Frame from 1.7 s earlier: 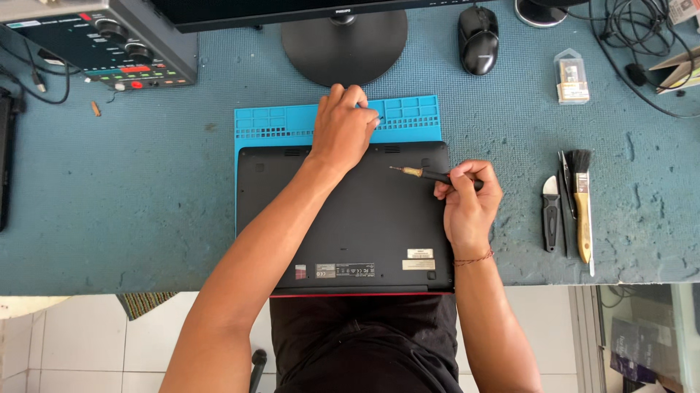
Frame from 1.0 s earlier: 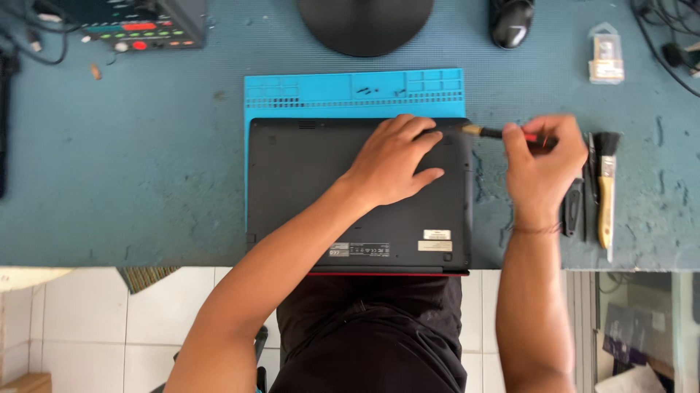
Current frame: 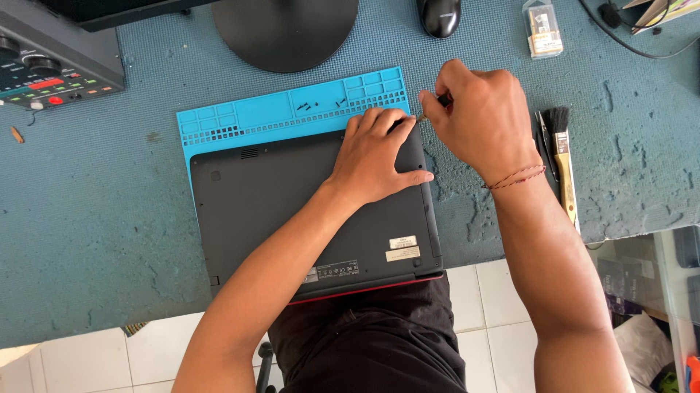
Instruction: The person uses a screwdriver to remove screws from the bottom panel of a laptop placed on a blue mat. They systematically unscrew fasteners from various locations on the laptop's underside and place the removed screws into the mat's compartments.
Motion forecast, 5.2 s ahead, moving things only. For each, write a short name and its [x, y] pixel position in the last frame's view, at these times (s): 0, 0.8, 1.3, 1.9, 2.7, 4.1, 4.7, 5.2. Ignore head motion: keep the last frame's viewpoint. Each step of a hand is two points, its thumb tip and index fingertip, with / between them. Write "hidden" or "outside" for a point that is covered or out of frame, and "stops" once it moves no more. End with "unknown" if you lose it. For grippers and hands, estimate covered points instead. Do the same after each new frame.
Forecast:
black and red screwdriver: [441, 102] [429, 101] [426, 105] [429, 108] [430, 101] [436, 97] [437, 97] [429, 106]
left hand: [430, 177]/[413, 120] [429, 176]/[410, 122] [402, 153]/[411, 128] [395, 161]/[402, 122] [397, 165]/[402, 123] stops
right hand: [426, 93]/[450, 96] [411, 89]/[445, 100] [421, 99]/[432, 95] [421, 102]/[421, 97] [422, 99]/[425, 89] [431, 99]/[437, 84] [431, 101]/[440, 82] [429, 118]/[422, 90]

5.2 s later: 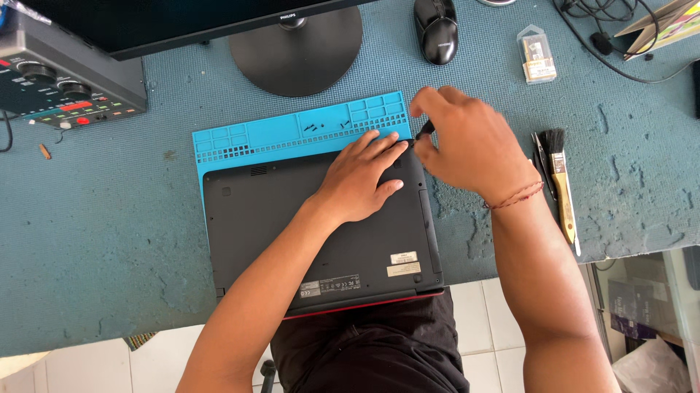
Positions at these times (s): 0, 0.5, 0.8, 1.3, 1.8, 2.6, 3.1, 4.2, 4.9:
black and red screwdriver: [428, 128] [438, 122] [441, 123] [461, 149] [440, 157] [431, 162] [396, 155] [349, 138] [346, 143]
small black screw: hidden hidden hidden [411, 146] [389, 158] hidden hidden hidden hidden
left hand: [397, 184]/[402, 146] [396, 183]/[402, 146] [396, 183]/[400, 147] [390, 170]/[393, 145] [386, 157]/[388, 155] [355, 142]/[352, 130] [320, 197]/[326, 165] [331, 204]/[335, 162] [331, 203]/[334, 161]
right hand: [428, 139]/[421, 113] [436, 121]/[443, 109] [433, 123]/[442, 111] [476, 134]/[480, 140] [455, 146]/[458, 150] [450, 151]/[451, 153] [410, 140]/[416, 145] [341, 127]/[358, 131] [343, 157]/[345, 135]

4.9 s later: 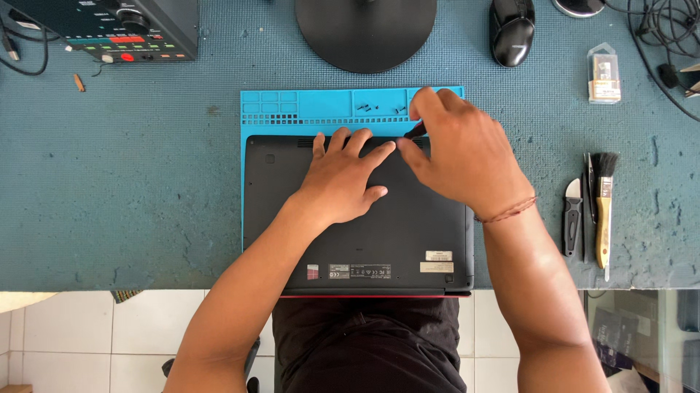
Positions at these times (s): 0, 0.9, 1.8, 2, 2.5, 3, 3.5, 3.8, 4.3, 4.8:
black and red screwdriver: [417, 130] [421, 122] [416, 128] [424, 120] [413, 128] [424, 121] [417, 128] [417, 127] [428, 124] [467, 164]
left hand: [379, 188]/[389, 146] [380, 189]/[389, 146] [380, 189]/[389, 147] [379, 188]/[389, 147] [380, 189]/[389, 147] [380, 189]/[389, 146] [380, 188]/[390, 146] [380, 189]/[389, 146] [380, 188]/[387, 147] [396, 186]/[401, 155]
right hand: [409, 144]/[418, 121] [419, 124]/[423, 108] [415, 140]/[410, 114] [420, 124]/[425, 106] [415, 141]/[408, 116] [419, 125]/[424, 109] [416, 141]/[414, 118] [418, 140]/[413, 117] [425, 127]/[431, 112] [485, 159]/[487, 161]

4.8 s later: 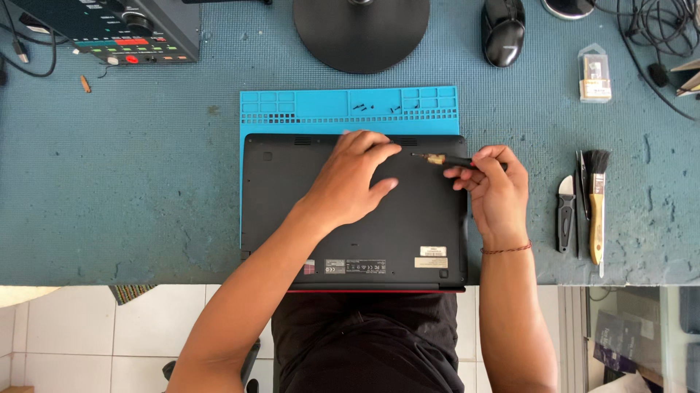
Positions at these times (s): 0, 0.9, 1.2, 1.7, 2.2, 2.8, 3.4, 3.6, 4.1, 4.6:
black and red screwdriver: [459, 162] [466, 159] [466, 159] [464, 160] [453, 159] [334, 126] [323, 126] [315, 128] [314, 126] [309, 123]
left hand: [391, 183]/[395, 153] [407, 114]/[403, 117] [412, 96]/[404, 106] [371, 124]/[375, 112] [311, 179]/[318, 140] [303, 172]/[297, 143] [307, 173]/[305, 147] stops
right hand: [477, 157]/[479, 158] [487, 158]/[489, 158] [485, 158]/[486, 158] [482, 160]/[482, 158] [472, 154]/[475, 156] [331, 122]/[334, 121] [318, 123]/[325, 120] [313, 125]/[319, 128] [310, 123]/[314, 125] [308, 126]/[311, 119]

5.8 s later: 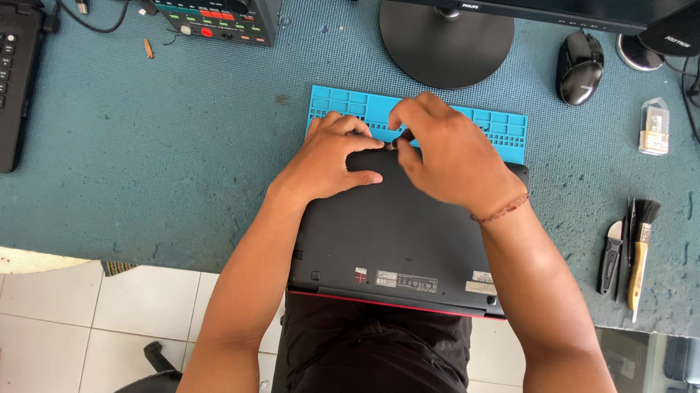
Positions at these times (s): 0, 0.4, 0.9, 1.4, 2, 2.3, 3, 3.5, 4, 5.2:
black and red screwdriver: [406, 136] [405, 138] [412, 130] [403, 140] [413, 130] [413, 130] [412, 131] [410, 135] [434, 133] [533, 194]
small black screw: hidden hidden hidden hidden hidden hidden hidden hidden [388, 141] [503, 181]
left hand: [377, 180]/[378, 152] [376, 181]/[377, 151] [377, 182]/[376, 150] [377, 181]/[377, 151] [377, 180]/[377, 151] [377, 181]/[377, 151] [377, 181]/[377, 151] [377, 181]/[377, 152] [377, 180]/[377, 149] [512, 183]/[516, 180]
right hand: [400, 147]/[397, 128] [407, 150]/[399, 126] [403, 129]/[418, 120] [408, 152]/[397, 131] [402, 134]/[408, 123] [407, 134]/[410, 122] [407, 134]/[410, 123] [405, 148]/[404, 124] [447, 124]/[452, 123] [562, 191]/[558, 193]

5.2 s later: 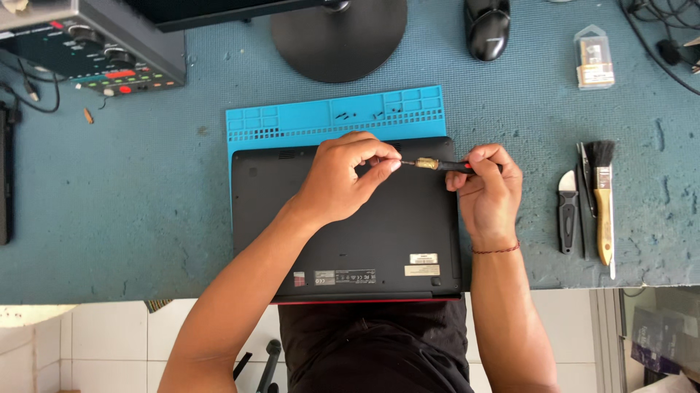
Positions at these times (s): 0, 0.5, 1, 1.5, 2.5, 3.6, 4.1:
black and red screwdriver: [450, 166] [462, 153] [461, 153] [459, 153] [328, 176] [222, 140] [208, 147]
small black screw: [402, 162] [418, 137] hidden hidden hidden hidden hidden
left hand: [396, 163]/[399, 160] [410, 141]/[415, 135] [390, 108]/[386, 113] [386, 104]/[384, 113] [249, 204]/[226, 172] [242, 203]/[222, 171] [243, 205]/[224, 171]
right hand: [476, 156]/[473, 160] [489, 149]/[485, 152] [486, 149]/[483, 150] [484, 148]/[481, 150] [325, 174]/[336, 166] [219, 139]/[220, 137] [209, 147]/[213, 144]

